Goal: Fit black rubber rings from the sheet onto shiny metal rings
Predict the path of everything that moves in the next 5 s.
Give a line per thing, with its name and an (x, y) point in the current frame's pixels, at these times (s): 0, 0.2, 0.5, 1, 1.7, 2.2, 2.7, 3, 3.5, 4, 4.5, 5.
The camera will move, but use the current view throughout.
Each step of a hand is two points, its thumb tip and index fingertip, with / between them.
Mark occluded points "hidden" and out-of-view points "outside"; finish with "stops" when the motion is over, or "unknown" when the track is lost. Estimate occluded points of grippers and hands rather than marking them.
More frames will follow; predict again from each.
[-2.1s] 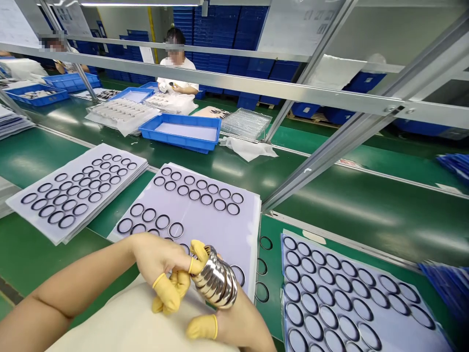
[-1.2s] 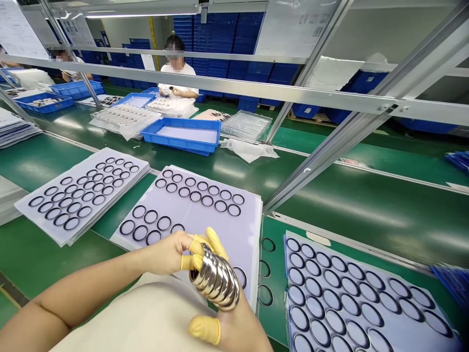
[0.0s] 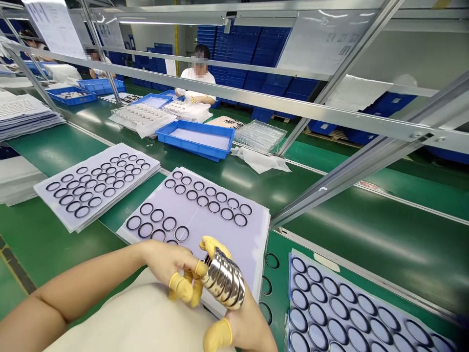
stack of shiny metal rings: (224, 280) (219, 277) (224, 278) (224, 281) (226, 289) (229, 288) (213, 276) (207, 277) (200, 270) (212, 274) (209, 271) (198, 262)
left hand: (184, 313)/(207, 305) (197, 260)/(206, 292) (202, 260)/(211, 297) (203, 260)/(214, 302) (214, 299)/(221, 300) (210, 310)/(220, 307) (207, 264)/(213, 281) (202, 263)/(210, 281) (166, 307)/(172, 300) (201, 263)/(204, 284) (197, 270)/(189, 275) (182, 263)/(188, 272)
right hand: outside/(204, 250) outside/(208, 241) (219, 351)/(202, 242) (218, 351)/(199, 259) (216, 333)/(218, 250) (235, 330)/(214, 260) (205, 309)/(193, 296) (200, 343)/(177, 316) (188, 333)/(175, 270) (198, 329)/(200, 237) (185, 300)/(193, 239) (195, 295)/(188, 250)

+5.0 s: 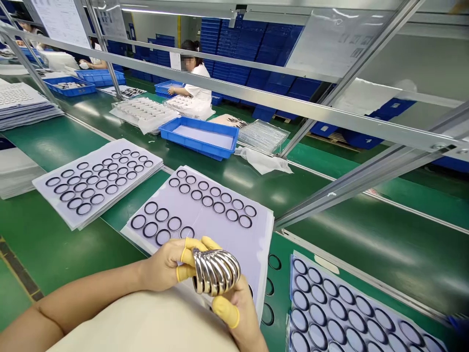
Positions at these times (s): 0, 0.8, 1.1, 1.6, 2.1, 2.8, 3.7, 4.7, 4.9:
stack of shiny metal rings: (216, 271) (211, 238) (206, 236) (223, 250) (238, 261) (183, 235) (171, 200) (190, 209) (193, 214)
small bunch of shiny metal rings: hidden (173, 235) (152, 226) (165, 230) (175, 232) (177, 236) hidden hidden hidden
left hand: (201, 272)/(206, 281) (173, 237)/(176, 241) (152, 229)/(155, 231) (166, 232)/(166, 237) (175, 233)/(173, 239) (171, 241)/(179, 243) (152, 208)/(157, 204) (176, 209)/(179, 209) (176, 209)/(177, 209)
right hand: (217, 307)/(204, 257) (203, 246)/(202, 245) (199, 240)/(203, 249) (218, 253)/(224, 262) (234, 261)/(239, 271) (172, 239)/(173, 238) (165, 202)/(173, 210) (185, 212)/(187, 216) (190, 217)/(191, 214)

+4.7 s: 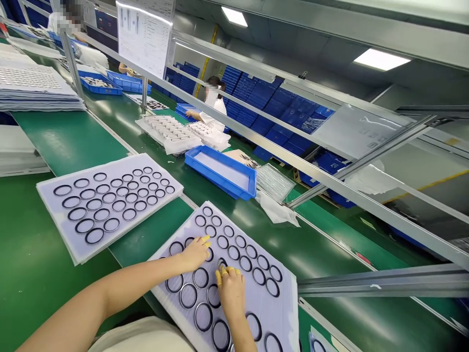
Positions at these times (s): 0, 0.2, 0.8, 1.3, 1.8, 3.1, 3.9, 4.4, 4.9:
shiny metal ring: (200, 221) (200, 221) (200, 221) (202, 219) outside outside hidden hidden hidden
shiny metal ring: (273, 287) (273, 287) (273, 287) (276, 287) outside outside hidden hidden hidden
shiny metal ring: (210, 231) (210, 231) (210, 231) (210, 231) (210, 231) (210, 231) (210, 231) (211, 232) (263, 312)
left hand: (203, 258)/(205, 258) (203, 259)/(203, 258) (207, 244)/(208, 244) (205, 223)/(204, 223) outside/(273, 349) outside outside (221, 241)/(218, 234) (280, 299)/(269, 291)
right hand: (218, 270)/(217, 272) (222, 275)/(220, 270) (250, 291)/(247, 286) (278, 288)/(277, 291) outside outside outside unknown

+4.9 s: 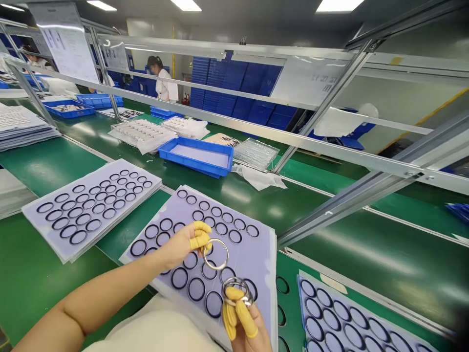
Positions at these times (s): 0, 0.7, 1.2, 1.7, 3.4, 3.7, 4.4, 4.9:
stack of shiny metal rings: (237, 292) (242, 302) hidden hidden (263, 309) (256, 299) hidden hidden
shiny metal ring: (215, 254) (234, 307) hidden hidden hidden hidden hidden hidden
shiny metal ring: (198, 216) (198, 216) (198, 217) (222, 242) hidden hidden hidden hidden
shiny metal ring: (210, 222) (210, 222) (210, 222) (210, 222) (226, 231) (254, 287) hidden hidden
left hand: (211, 234)/(210, 233) (223, 300)/(224, 280) (200, 219)/(200, 216) (217, 228)/(216, 226) (222, 228)/(222, 229) (247, 262)/(241, 254) (237, 257)/(240, 250) (224, 232)/(224, 228)
right hand: (242, 304)/(232, 296) (247, 322)/(228, 313) unknown

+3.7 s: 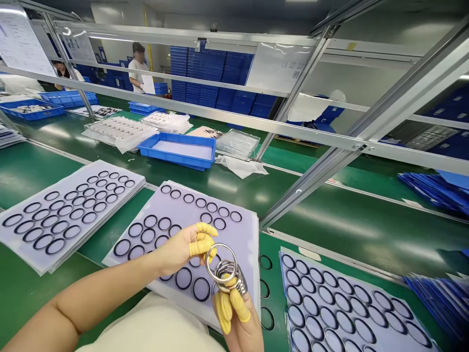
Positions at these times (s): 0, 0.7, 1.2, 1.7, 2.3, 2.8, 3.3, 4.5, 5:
stack of shiny metal rings: (229, 276) hidden hidden (247, 288) (235, 290) (230, 296) (209, 306) (220, 301) (221, 304)
shiny metal ring: (207, 218) (207, 218) (207, 219) (234, 256) hidden hidden hidden hidden hidden
left hand: (215, 242)/(214, 237) (216, 241)/(219, 235) (208, 222)/(208, 218) (229, 238)/(226, 233) (224, 263)/(223, 255) (218, 286)/(230, 257) (215, 290)/(226, 293) (197, 326)/outside (197, 339)/outside

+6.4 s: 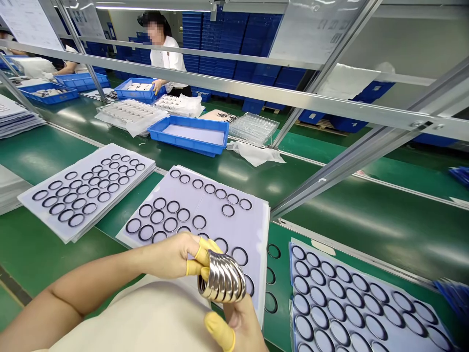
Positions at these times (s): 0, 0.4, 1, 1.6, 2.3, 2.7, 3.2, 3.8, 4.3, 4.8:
stack of shiny metal rings: (223, 279) (222, 273) (223, 284) (231, 295) (225, 301) (221, 293) (219, 294) (232, 291) (223, 287) (222, 293)
left hand: (216, 273)/(218, 288) (208, 262)/(209, 282) (182, 306)/(209, 304) (195, 336)/(212, 337) (220, 297)/(214, 302) (212, 279)/(218, 299) (186, 293)/(193, 306) (209, 292)/(220, 309) (216, 269)/(213, 285) (212, 271)/(212, 289)
right hand: (213, 320)/(208, 276) (214, 314)/(197, 303) (205, 310)/(194, 295) outside/(201, 272) outside/(217, 256) (209, 342)/(188, 313) (213, 351)/(192, 300) outside/(217, 250) (215, 327)/(202, 283) (209, 332)/(195, 308)

